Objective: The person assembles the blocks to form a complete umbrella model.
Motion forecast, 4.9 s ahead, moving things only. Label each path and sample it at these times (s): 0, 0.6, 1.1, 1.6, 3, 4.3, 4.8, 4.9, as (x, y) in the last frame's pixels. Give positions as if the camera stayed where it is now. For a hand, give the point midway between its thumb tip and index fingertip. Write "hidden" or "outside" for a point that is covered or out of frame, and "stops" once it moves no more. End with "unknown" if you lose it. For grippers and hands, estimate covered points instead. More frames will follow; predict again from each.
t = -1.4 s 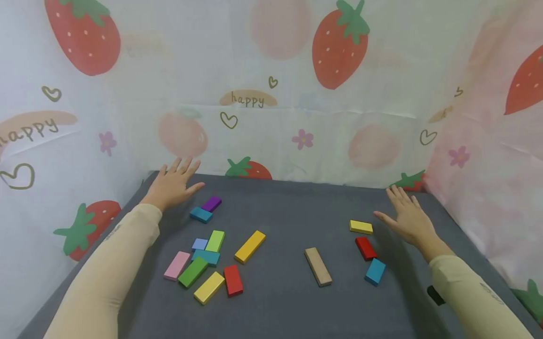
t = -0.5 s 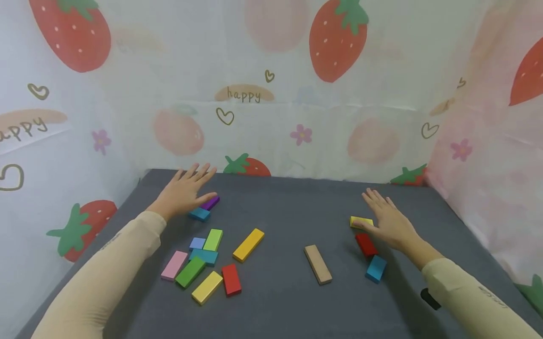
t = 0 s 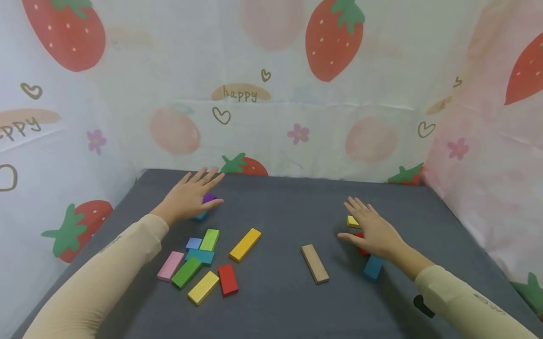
long golden yellow block: (245, 244) (245, 244) (245, 244) (245, 244) (246, 244) (255, 233) (256, 223) (257, 221)
long natural wood block: (315, 264) (315, 264) (315, 264) (315, 264) (314, 263) (301, 240) (297, 228) (297, 226)
left hand: (223, 188) (233, 200) (240, 209) (249, 227) (246, 237) (252, 229) (254, 219) (254, 217)
right hand: (334, 216) (320, 227) (311, 236) (306, 247) (306, 258) (299, 238) (295, 224) (295, 222)

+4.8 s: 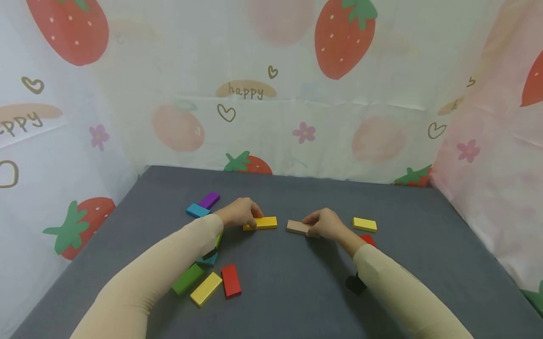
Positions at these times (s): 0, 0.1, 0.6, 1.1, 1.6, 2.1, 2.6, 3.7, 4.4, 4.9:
red block: (231, 281) (231, 281) (231, 281) (231, 281) (231, 281) (231, 281) (231, 281) (231, 281) (235, 280) (252, 271)
pale yellow block: (206, 289) (206, 289) (206, 289) (206, 289) (206, 289) (206, 289) (206, 289) (206, 289) (214, 293) (234, 285)
left hand: (258, 219) (258, 217) (262, 213) (264, 213) (264, 214) (265, 214) (255, 209) (219, 261) (225, 268) (242, 263)
right hand: (299, 224) (299, 222) (301, 217) (299, 216) (298, 216) (298, 216) (291, 217) (260, 265) (248, 273) (255, 267)

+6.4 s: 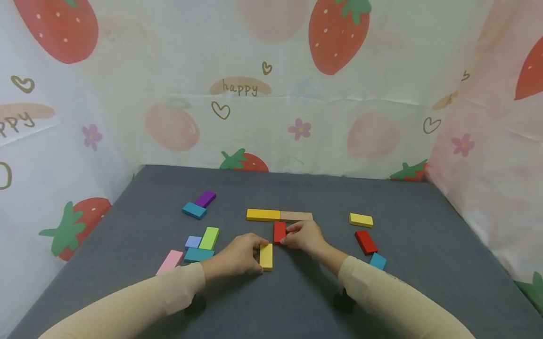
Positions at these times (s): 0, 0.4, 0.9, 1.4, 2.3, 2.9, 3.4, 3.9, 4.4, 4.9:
pale yellow block: (266, 257) (268, 256) (270, 255) (271, 254) (278, 253) stops
light green block: (209, 238) (209, 238) (209, 238) (209, 238) (209, 238) (209, 238) (209, 238) (209, 239) (222, 241) (254, 273)
left hand: (264, 252) (266, 251) (267, 250) (269, 249) (271, 247) (273, 245) (271, 243) (212, 226) (224, 237) (252, 261)
right hand: (279, 232) (279, 230) (279, 229) (279, 229) (278, 246) (280, 244) (280, 243) (291, 250) (284, 262) (281, 271)

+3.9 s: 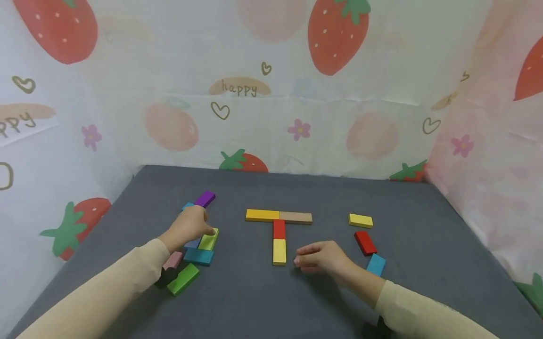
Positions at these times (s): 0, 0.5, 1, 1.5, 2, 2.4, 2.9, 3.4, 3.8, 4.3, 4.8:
light green block: (209, 239) (221, 241) (254, 273) (275, 285) (278, 279) stops
left hand: (212, 226) (224, 237) (252, 261) (268, 275) (272, 271) (272, 270) (272, 269) (272, 269) (272, 268) (272, 268) (204, 196)
right hand: (290, 250) (283, 262) (280, 271) (279, 274) (280, 268) (281, 267) (281, 266) (281, 266) (282, 265) (282, 264) (328, 221)

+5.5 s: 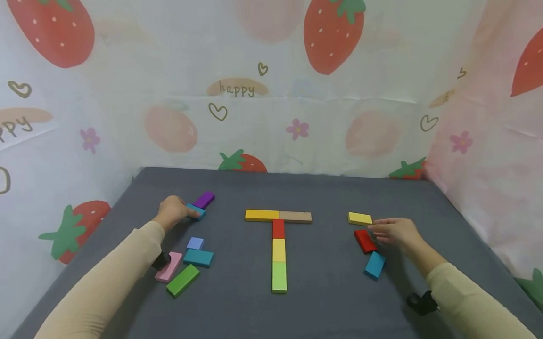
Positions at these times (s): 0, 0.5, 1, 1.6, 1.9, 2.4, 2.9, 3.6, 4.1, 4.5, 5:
blue block: (195, 211) (209, 219) (226, 214) (238, 211) stops
red block: (365, 241) (364, 241) (362, 240) (352, 235) (349, 235) (346, 233) (346, 234) (344, 232) (333, 226) (325, 219) (319, 213)
left hand: (196, 211) (209, 216) (226, 211) (237, 207) (238, 206) (238, 205) (238, 206) (236, 207) (236, 207) (235, 206) (223, 191)
right hand: (361, 221) (357, 232) (355, 232) (346, 228) (344, 228) (339, 226) (341, 226) (339, 227) (329, 221) (321, 213) (316, 208)

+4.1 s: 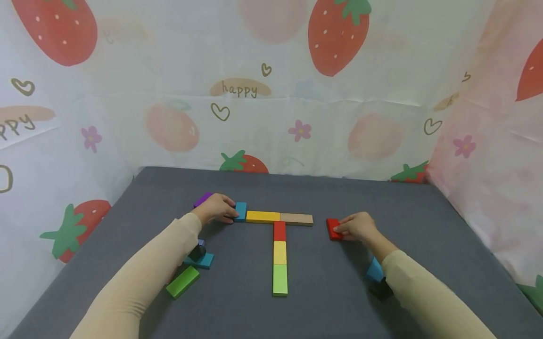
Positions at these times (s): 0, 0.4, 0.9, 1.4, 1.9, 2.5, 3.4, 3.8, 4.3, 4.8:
red block: (334, 229) (327, 221) (321, 215) stops
purple block: (203, 199) (203, 199) (204, 200) (206, 201) (206, 200) (207, 199) (211, 197) (221, 193) (240, 190) (248, 191)
left hand: (237, 207) (237, 207) (224, 192) (207, 191) (204, 200) (204, 201) (210, 198) (219, 192) (237, 190) (245, 192)
right hand: (330, 223) (322, 215) (317, 210) (315, 210) (315, 210) (314, 211) (345, 203) (350, 212) (351, 217) (352, 219)

